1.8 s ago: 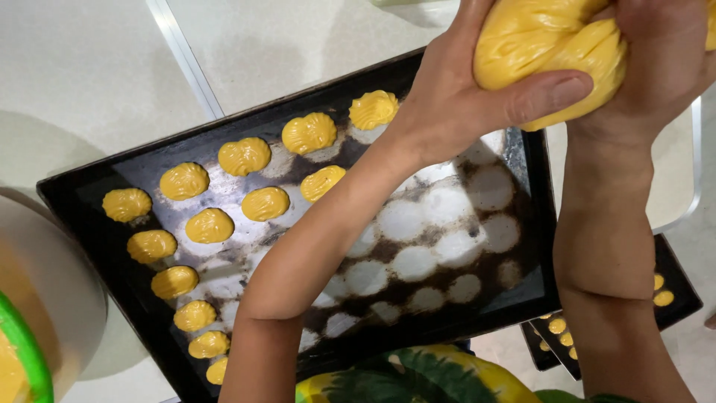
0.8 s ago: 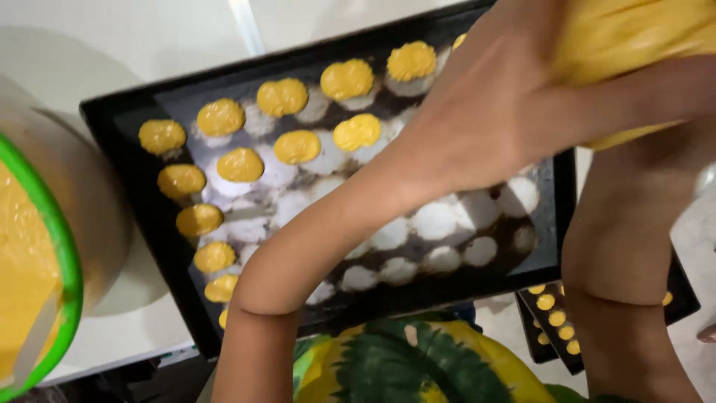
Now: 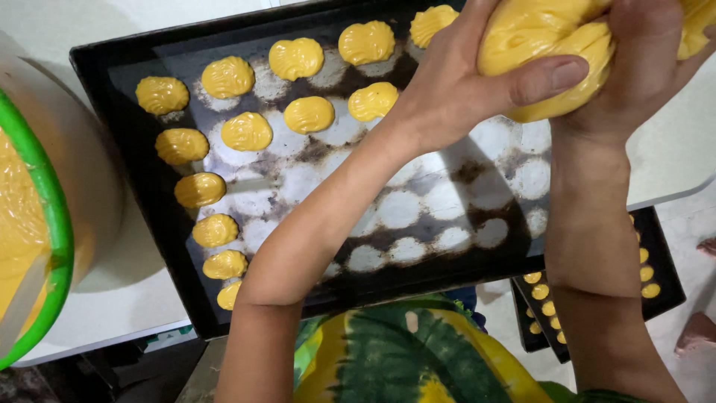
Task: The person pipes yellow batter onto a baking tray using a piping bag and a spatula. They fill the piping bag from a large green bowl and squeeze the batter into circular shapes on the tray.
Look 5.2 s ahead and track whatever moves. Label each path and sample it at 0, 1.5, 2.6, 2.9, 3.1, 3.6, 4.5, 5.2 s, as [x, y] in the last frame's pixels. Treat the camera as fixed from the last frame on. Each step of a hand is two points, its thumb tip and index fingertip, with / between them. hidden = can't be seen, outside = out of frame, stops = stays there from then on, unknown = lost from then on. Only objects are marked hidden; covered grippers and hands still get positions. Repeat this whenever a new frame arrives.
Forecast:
clear piping bag with yellow batter: [546, 54] [639, 44] [653, 36] [685, 25] outside [303, 213] [189, 217] [179, 228]
left hand: [568, 70]/[551, 1] [715, 49]/outside [713, 44]/outside outside outside [179, 287]/[221, 190] [124, 250]/[164, 199] [117, 263]/[162, 212]
right hand: outside/[666, 22] outside outside outside unknown

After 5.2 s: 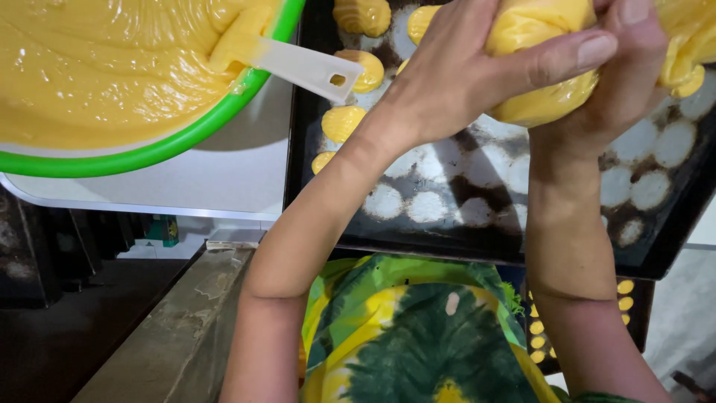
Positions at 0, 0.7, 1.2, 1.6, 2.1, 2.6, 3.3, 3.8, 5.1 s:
clear piping bag with yellow batter: [543, 62] [481, 271] [250, 295] [171, 248] [175, 235] [181, 215] [185, 208] [182, 204] [176, 242]
white plastic spatula: [280, 58] [280, 58] [280, 58] [280, 58] [280, 58] [245, 67] outside outside [508, 101]
left hand: [600, 43]/[586, 24] [592, 235]/[535, 169] [274, 272]/[230, 245] [221, 192]/[192, 184] [228, 185]/[196, 177] [205, 155]/[157, 163] [213, 150]/[148, 160] [213, 150]/[147, 156] [427, 136]/[391, 63]
right hand: [636, 6]/outside [468, 291]/[475, 312] [319, 223]/[292, 196] [228, 215]/[171, 191] [215, 182]/[140, 151] [249, 152]/[212, 146] [434, 34]/outside outside [545, 145]/[545, 120]

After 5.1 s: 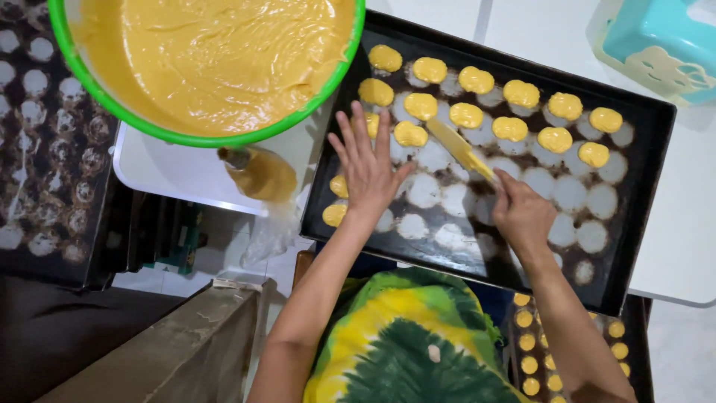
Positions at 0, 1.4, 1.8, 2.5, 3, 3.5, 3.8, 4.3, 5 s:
white plastic spatula: [472, 160] [391, 56] [428, 67] [475, 152] [454, 140] [455, 160] [442, 144] [311, 41] [295, 112]
left hand: [410, 170]/[385, 110] [300, 43]/outside [321, 100]/[225, 52] [347, 228]/[302, 188] [339, 238]/[306, 201] [324, 237]/[284, 202] [265, 232]/[235, 207] [137, 90]/outside [121, 109]/[5, 45]
right hand: [498, 188]/[496, 171] [434, 81]/[428, 80] [473, 95]/[453, 68] [511, 153]/[514, 157] [481, 138]/[491, 139] [487, 160]/[499, 161] [476, 151]/[485, 154] [399, 40]/[349, 10] [331, 197]/[323, 149]

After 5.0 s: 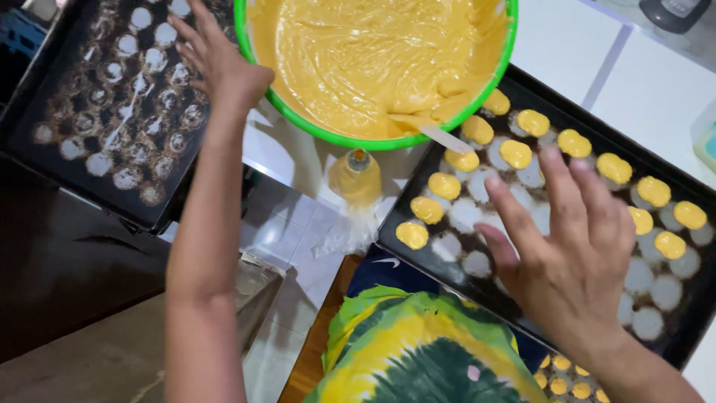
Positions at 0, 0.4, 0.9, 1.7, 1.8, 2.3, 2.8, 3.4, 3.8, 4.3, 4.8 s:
clear piping bag with yellow batter: [356, 181] [356, 181] [356, 181] [356, 181] [356, 181] [356, 181] [361, 177] [431, 248] [617, 300] [676, 187] [591, 148]
crumpled white tissue: hidden hidden [230, 125] [341, 231] [341, 219] [317, 148] [300, 140] [300, 140] [300, 140] [300, 140] hidden
left hand: [258, 80]/[192, 1] [266, 92]/[199, 34] [287, 114]/[280, 115] [332, 233]/[323, 225] [317, 212]/[308, 203] [313, 169]/[300, 125] [370, 189]/[344, 136] [420, 228]/[412, 183] [635, 366]/[635, 328] outside/[698, 155] [595, 167]/[586, 107]
right hand: [475, 221]/[492, 178] [440, 270]/[443, 227] [395, 304]/[392, 271] [357, 246]/[357, 244] [351, 262]/[370, 245] [383, 247]/[381, 232] [354, 220]/[349, 219] [575, 309]/[530, 274] [673, 298]/[624, 246] outside [632, 133]/[622, 133]

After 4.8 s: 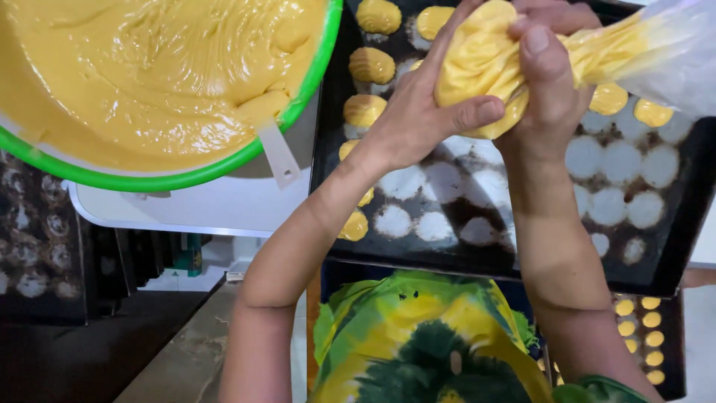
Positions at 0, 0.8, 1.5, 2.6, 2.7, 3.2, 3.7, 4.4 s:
clear piping bag with yellow batter: [492, 69] [468, 82] [485, 81] [575, 94] [577, 95] [607, 103] [621, 98] [680, 118]
left hand: [501, 104]/[472, 0] [484, 105]/[461, 19] [505, 103]/[483, 25] [578, 117]/[560, 43] [584, 118]/[565, 49] [616, 125]/[593, 59] [651, 110]/[611, 59] [695, 137]/[662, 64]
right hand: [532, 38]/[524, 35] [512, 41]/[515, 59] [533, 40]/[548, 66] [621, 53]/[626, 73] [626, 55]/[639, 68] [653, 61]/[671, 91] [666, 68]/[668, 86] outside

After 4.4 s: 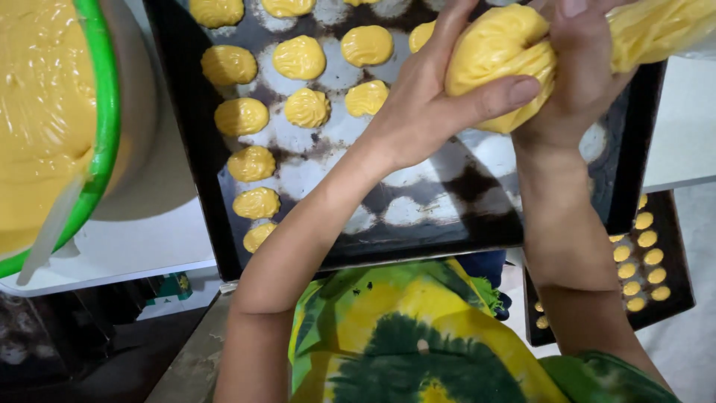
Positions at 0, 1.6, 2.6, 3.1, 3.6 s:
clear piping bag with yellow batter: [503, 67] [673, 27] [635, 64] [645, 59] outside
left hand: [526, 88]/outside outside [689, 57]/outside [713, 50]/outside outside
right hand: [570, 3]/[590, 35] outside outside/[708, 40] outside outside

